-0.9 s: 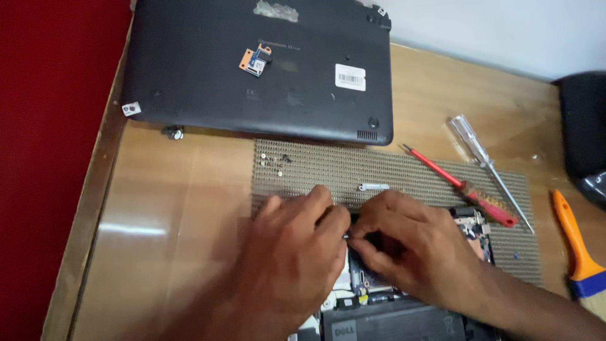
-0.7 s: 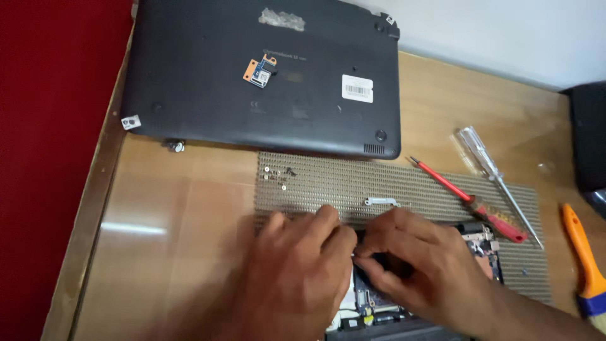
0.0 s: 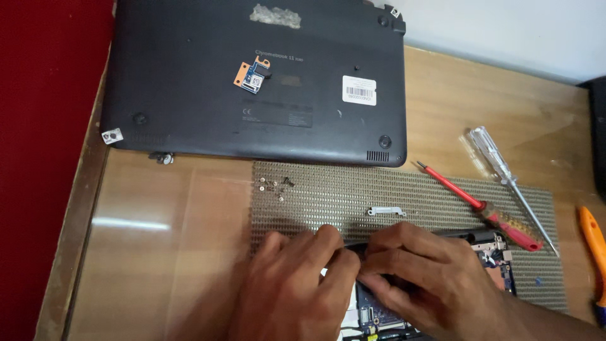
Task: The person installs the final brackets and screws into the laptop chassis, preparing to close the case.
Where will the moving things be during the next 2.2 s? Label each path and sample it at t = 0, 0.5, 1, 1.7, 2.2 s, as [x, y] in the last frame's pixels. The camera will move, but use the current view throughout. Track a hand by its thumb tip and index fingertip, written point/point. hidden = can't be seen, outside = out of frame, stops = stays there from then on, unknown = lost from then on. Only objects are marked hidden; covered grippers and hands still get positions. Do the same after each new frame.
left hand: [336, 263]/[336, 281] [336, 268]/[335, 280] [340, 275]/[334, 286] [344, 254]/[332, 284] [343, 256]/[332, 287]

